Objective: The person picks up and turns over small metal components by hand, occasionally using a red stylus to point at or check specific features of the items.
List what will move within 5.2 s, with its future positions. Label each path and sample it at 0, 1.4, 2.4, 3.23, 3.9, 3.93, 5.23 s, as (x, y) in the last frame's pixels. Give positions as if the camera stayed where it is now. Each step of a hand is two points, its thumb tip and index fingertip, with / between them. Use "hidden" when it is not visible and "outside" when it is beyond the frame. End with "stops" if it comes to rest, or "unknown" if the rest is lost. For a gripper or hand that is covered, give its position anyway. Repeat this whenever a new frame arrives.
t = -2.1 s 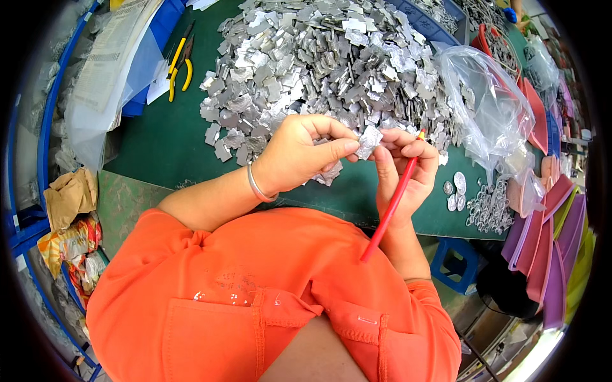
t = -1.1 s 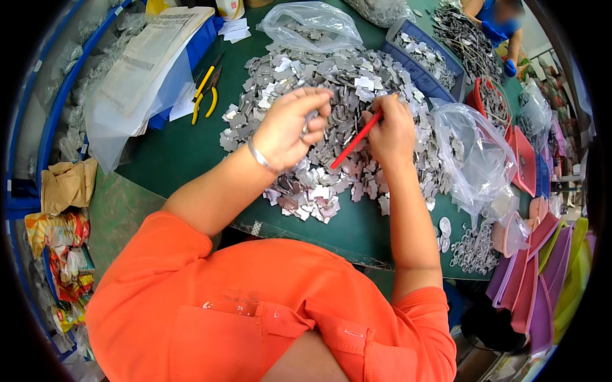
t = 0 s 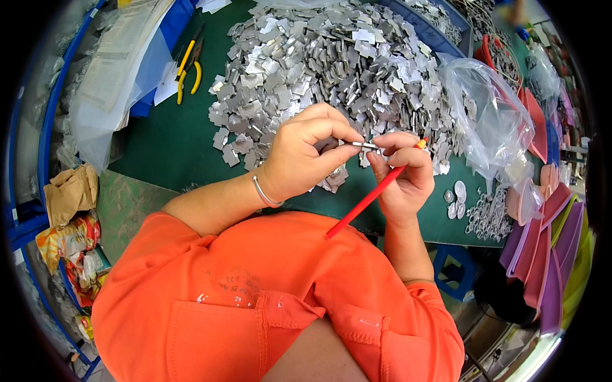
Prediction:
red stylus: (377, 192) (359, 182) (350, 197) (353, 202) (368, 207) stops
left hand: (351, 151)/(355, 140) (254, 85)/(269, 94) (320, 149)/(325, 152) (325, 152)/(326, 159) (321, 158)/(324, 162) (321, 158)/(324, 161) (322, 147)/(327, 148)
right hand: (372, 153)/(390, 159) (353, 146)/(362, 145) (337, 167)/(361, 166) (349, 165)/(367, 174) (351, 158)/(375, 160) (352, 158)/(373, 158) (343, 164)/(367, 169)

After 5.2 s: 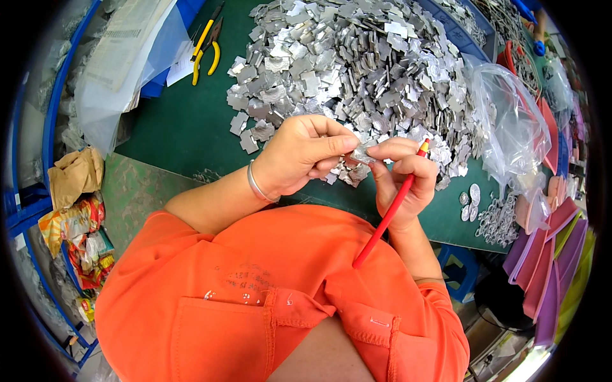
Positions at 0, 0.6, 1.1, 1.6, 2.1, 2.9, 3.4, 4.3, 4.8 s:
red stylus: (393, 207) (401, 204) (402, 193) (418, 182) (366, 130) (382, 185) (397, 187) (357, 136) (320, 122)
small notched metal plate: (362, 156) (370, 148) (371, 145) hidden hidden hidden hidden hidden hidden
left hand: (351, 140)/(355, 142) (358, 141)/(359, 145) (359, 140)/(361, 140) (300, 15)/(308, 15) (306, 104)/(315, 103) (352, 143)/(356, 139) (348, 146)/(349, 135) (303, 106)/(307, 99) (287, 103)/(292, 96)
right hand: (371, 160)/(397, 168) (380, 154)/(404, 165) (385, 149)/(405, 150) (404, 131)/(415, 137) (367, 99)/(378, 101) (374, 150)/(396, 155) (377, 141)/(395, 146) (360, 121)/(367, 112) (318, 98)/(338, 94)

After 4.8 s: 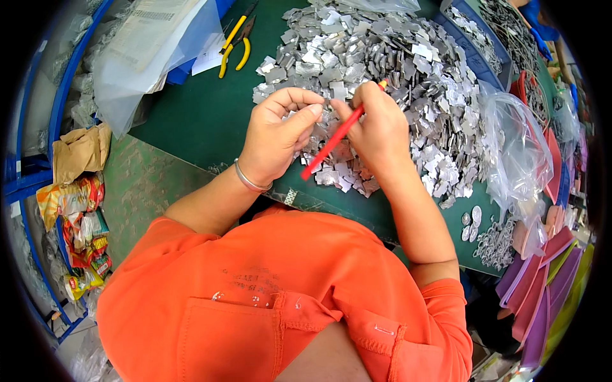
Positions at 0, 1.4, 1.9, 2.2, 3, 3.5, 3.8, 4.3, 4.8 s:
red stylus: (342, 131) (397, 203) (392, 231) (393, 246) (399, 182) (399, 229) (413, 235) (407, 238) (411, 242)
handful of metal pieces: hidden hidden (353, 195) (352, 198) (352, 204) (355, 207) (354, 209) (357, 204) (363, 190)
small notched metal plate: hidden (370, 153) (387, 187) (389, 207) hidden hidden hidden hidden hidden
small notched metal plate: hidden hidden hidden hidden hidden (391, 186) (392, 191) (398, 202) (396, 197)
left hand: (315, 109)/(320, 102) (352, 138)/(353, 146) (373, 173)/(375, 183) (381, 197)/(380, 205) (367, 177)/(372, 191) (380, 179)/(384, 186) (381, 185)/(382, 191) (383, 194)/(386, 193) (383, 202)/(384, 189)
right hand: (343, 108)/(363, 106) (380, 160)/(404, 161) (389, 195)/(408, 209) (396, 211)/(410, 226) (398, 169)/(410, 173) (399, 194)/(415, 207) (409, 195)/(423, 201) (402, 208)/(420, 215) (414, 201)/(425, 207)

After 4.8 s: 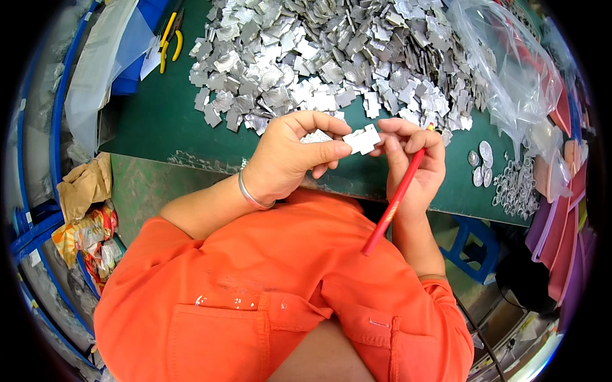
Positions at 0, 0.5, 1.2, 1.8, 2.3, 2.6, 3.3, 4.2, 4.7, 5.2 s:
red stylus: (399, 195) (423, 186) (422, 172) (455, 98) (395, 148) (389, 175) (402, 179) (392, 194) (372, 146) (396, 169)
handful of metal pieces: (317, 139) (315, 143) hidden hidden hidden hidden hidden (305, 145) (283, 118) (299, 120)
small notched metal plate: hidden hidden hidden hidden (358, 106) (344, 122) (354, 132) hidden hidden hidden
small notched metal plate: hidden hidden hidden hidden hidden hidden hidden hidden (325, 121) (349, 127)
left hand: (345, 149)/(345, 134) (345, 147)/(345, 144) (339, 142)/(338, 137) (299, 111)/(301, 108) (307, 112)/(313, 114) (330, 122)/(337, 130) (327, 123)/(336, 123) (313, 109)/(334, 122) (308, 114)/(309, 110) (328, 128)/(330, 119)
right hand: (389, 140)/(407, 145) (415, 134)/(410, 112) (381, 127)/(401, 120) (410, 50)/(417, 48) (365, 113)/(383, 111) (357, 131)/(381, 133) (365, 137)/(389, 133) (348, 147)/(375, 155) (337, 119)/(358, 107) (354, 131)/(382, 131)

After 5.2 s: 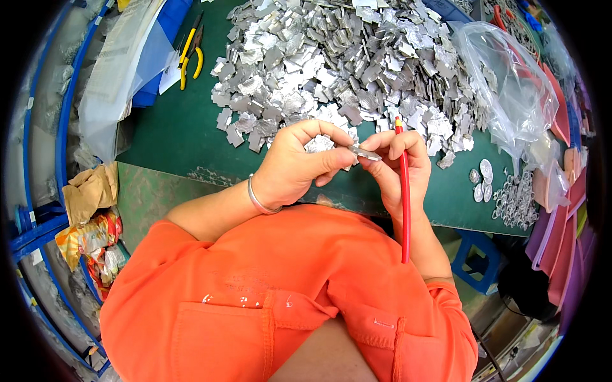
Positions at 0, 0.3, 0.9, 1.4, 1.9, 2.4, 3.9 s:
red stylus: (404, 190) (413, 190) (410, 211) (405, 206) (366, 144) (406, 190) (407, 200)
handful of metal pieces: (320, 146) (319, 145) (325, 150) (318, 154) (306, 168) (323, 174) (320, 147)
small notched metal plate: hidden hidden hidden hidden hidden (362, 147) (363, 162)
left hand: (346, 154)/(347, 145) (348, 155)/(348, 144) (349, 153)/(352, 148) (340, 141)/(344, 136) (321, 131)/(332, 135) (345, 142)/(350, 156) (345, 149)/(350, 144)
right hand: (368, 155)/(393, 156) (384, 147)/(404, 148) (372, 168)/(406, 180) (371, 172)/(398, 176) (365, 115)/(371, 110) (374, 155)/(402, 158) (374, 163)/(397, 160)

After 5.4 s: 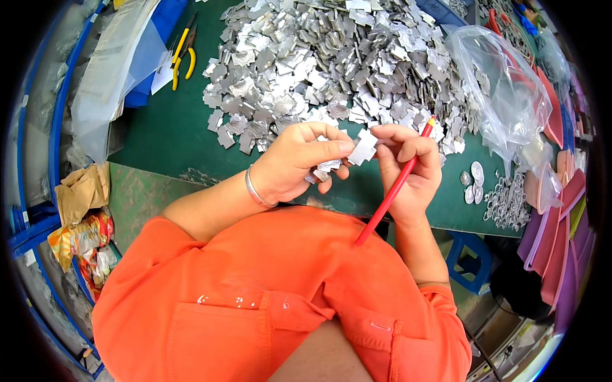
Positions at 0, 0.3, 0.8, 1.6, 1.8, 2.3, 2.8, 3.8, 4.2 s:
red stylus: (398, 182) (402, 191) (383, 193) (403, 186) (397, 185) (403, 187) (397, 186) (339, 161) (375, 162)
handful of metal pieces: (324, 167) (329, 164) (317, 160) (322, 164) (318, 154) (320, 158) (323, 160) (302, 110) (489, 70)
small notched metal plate: (362, 147) (370, 153) (333, 148) hidden hidden hidden hidden hidden hidden
small notched metal plate: hidden hidden hidden hidden hidden hidden hidden (331, 133) (361, 136)
left hand: (345, 141)/(349, 149) (346, 141)/(347, 149) (328, 123)/(348, 137) (337, 137)/(342, 142) (338, 141)/(344, 143) (320, 114)/(355, 136) (334, 125)/(354, 135) (296, 70)/(329, 76) (503, 38)/(509, 56)
right hand: (379, 148)/(400, 153) (376, 162)/(405, 167) (358, 162)/(377, 174) (382, 146)/(405, 155) (374, 153)/(398, 155) (381, 149)/(402, 152) (377, 155)/(400, 161) (336, 148)/(346, 139) (362, 147)/(384, 145)

